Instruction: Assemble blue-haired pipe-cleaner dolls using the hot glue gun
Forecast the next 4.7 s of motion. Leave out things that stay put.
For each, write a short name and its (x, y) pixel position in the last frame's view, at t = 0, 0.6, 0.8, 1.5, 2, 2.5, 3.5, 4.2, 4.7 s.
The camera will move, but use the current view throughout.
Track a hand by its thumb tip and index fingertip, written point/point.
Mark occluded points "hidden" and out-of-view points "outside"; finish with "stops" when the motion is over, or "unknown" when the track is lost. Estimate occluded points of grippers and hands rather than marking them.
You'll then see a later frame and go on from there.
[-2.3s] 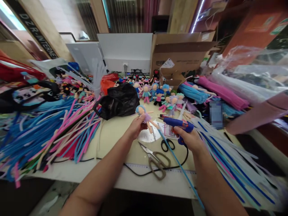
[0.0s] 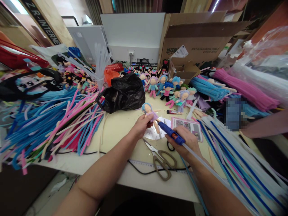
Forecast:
blue hot glue gun: (172, 133) (172, 133) (171, 132) (170, 132) (168, 132) (169, 133) (175, 130) (178, 130) (179, 130)
left hand: (155, 114)/(153, 119) (155, 114)/(153, 119) (155, 114)/(153, 119) (155, 113)/(153, 119) (156, 114)/(153, 118) (156, 114)/(153, 119) (156, 115)/(153, 120) (158, 118)/(157, 120) (158, 121)/(157, 121)
right hand: (168, 134)/(172, 136) (168, 134)/(172, 136) (168, 134)/(172, 136) (167, 134)/(171, 135) (166, 134)/(169, 133) (167, 135)/(170, 134) (169, 133)/(175, 136) (173, 132)/(179, 138) (172, 132)/(176, 135)

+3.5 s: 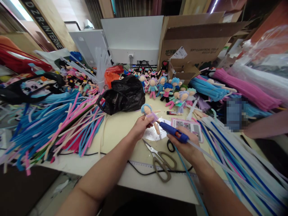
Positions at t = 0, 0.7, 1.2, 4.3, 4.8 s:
blue hot glue gun: (174, 131) (177, 131) (178, 131) (182, 131) (181, 131)
left hand: (155, 116)/(153, 121) (157, 119)/(157, 121) (157, 122)/(157, 122) (152, 123)/(156, 121) (153, 122)/(153, 123)
right hand: (168, 134)/(174, 137) (172, 133)/(178, 139) (172, 133)/(175, 136) (176, 133)/(176, 138) (174, 134)/(174, 138)

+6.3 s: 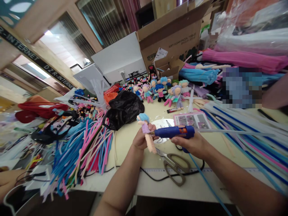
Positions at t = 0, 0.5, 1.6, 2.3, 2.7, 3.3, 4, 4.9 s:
blue-haired doll in lilac top: (146, 129) (145, 128) (143, 127) (142, 128) (143, 128) (143, 128) (145, 120) (143, 120)
blue hot glue gun: (176, 132) (175, 132) (175, 132) (175, 132) (176, 132) (175, 132) (176, 125) (171, 128)
left hand: (151, 128)/(149, 129) (149, 124)/(147, 128) (147, 123)/(145, 128) (145, 123)/(144, 128) (148, 124)/(145, 128) (147, 124)/(145, 128) (147, 122)/(147, 123) (146, 121)/(145, 122)
right hand: (169, 138)/(168, 136) (169, 139)/(169, 137) (169, 138)/(167, 136) (168, 138)/(166, 136) (168, 138)/(168, 138) (168, 138)/(168, 137) (170, 127)/(171, 131) (164, 133)/(168, 134)

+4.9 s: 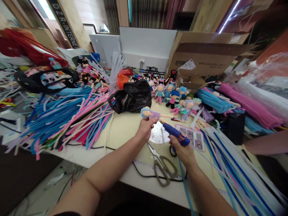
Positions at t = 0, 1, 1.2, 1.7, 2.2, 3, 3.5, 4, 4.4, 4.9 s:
blue hot glue gun: (177, 134) (178, 134) (179, 134) (179, 134) (180, 134) (181, 133) (182, 133) (183, 132) (183, 133) (188, 132)
left hand: (159, 117)/(155, 118) (161, 120)/(157, 118) (162, 120)/(157, 118) (162, 120)/(157, 118) (162, 120)/(158, 118) (162, 120)/(158, 116) (162, 120)/(158, 113) (163, 121)/(159, 112) (162, 121)/(159, 114) (160, 120)/(156, 115)
right hand: (170, 135)/(171, 138) (172, 135)/(174, 140) (172, 134)/(174, 139) (172, 134)/(173, 137) (173, 134)/(174, 138) (174, 134)/(176, 140) unknown

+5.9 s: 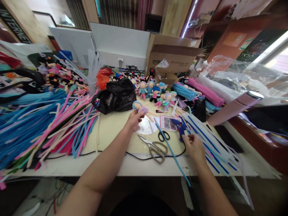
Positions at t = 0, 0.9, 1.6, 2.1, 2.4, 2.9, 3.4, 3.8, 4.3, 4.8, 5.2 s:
blue-haired doll in lilac top: (143, 110) (140, 113) (140, 114) (141, 114) (140, 114) (137, 112) (132, 119) (131, 121) (133, 121) (135, 122) (137, 124)
light blue pipe cleaner: (172, 154) (159, 122) (151, 120) (168, 136) (168, 134) (152, 114) (162, 129) (160, 134) stops
left hand: (146, 111)/(142, 113) (142, 113)/(138, 116) (141, 114)/(138, 116) (142, 115)/(139, 117) (142, 113)/(139, 116) (137, 112)/(139, 112) (134, 111)/(133, 118) (136, 112)/(133, 120) (137, 114)/(134, 121) (139, 117)/(137, 121) (141, 119)/(140, 122)
right hand: (182, 135)/(185, 137) (160, 121)/(158, 120) (148, 120)/(151, 123) (145, 123)/(149, 126) (144, 124)/(147, 127) (152, 116)/(152, 120) (145, 122)/(148, 126) (140, 127)/(144, 130) (139, 127)/(144, 131) (140, 127)/(139, 124) (140, 127)/(138, 125)

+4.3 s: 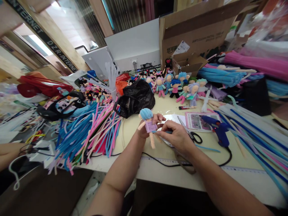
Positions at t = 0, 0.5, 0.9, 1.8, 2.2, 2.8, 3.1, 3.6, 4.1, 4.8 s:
blue-haired doll in lilac top: (150, 125) (152, 126) (154, 128) (163, 120) stops
light blue pipe cleaner: (184, 141) (187, 141) (185, 141) (183, 142) (175, 124) (174, 124) (174, 124) (189, 145) (188, 144) (185, 141)
left hand: (152, 117)/(152, 124) (156, 120)/(155, 124) (158, 122)/(158, 124) (162, 123)/(164, 115) (163, 118)/(162, 114) (165, 123)/(163, 114) (165, 123)/(163, 113) (165, 124)/(162, 112) (163, 123)/(161, 112) (165, 125)/(166, 113)
right hand: (157, 131)/(164, 135) (159, 131)/(157, 127) (159, 131)/(157, 128) (165, 123)/(165, 123) (165, 122)/(171, 122) (165, 122)/(170, 123) (165, 122)/(170, 124) (168, 122)/(171, 122) (169, 121)/(171, 123) (168, 120)/(171, 122)

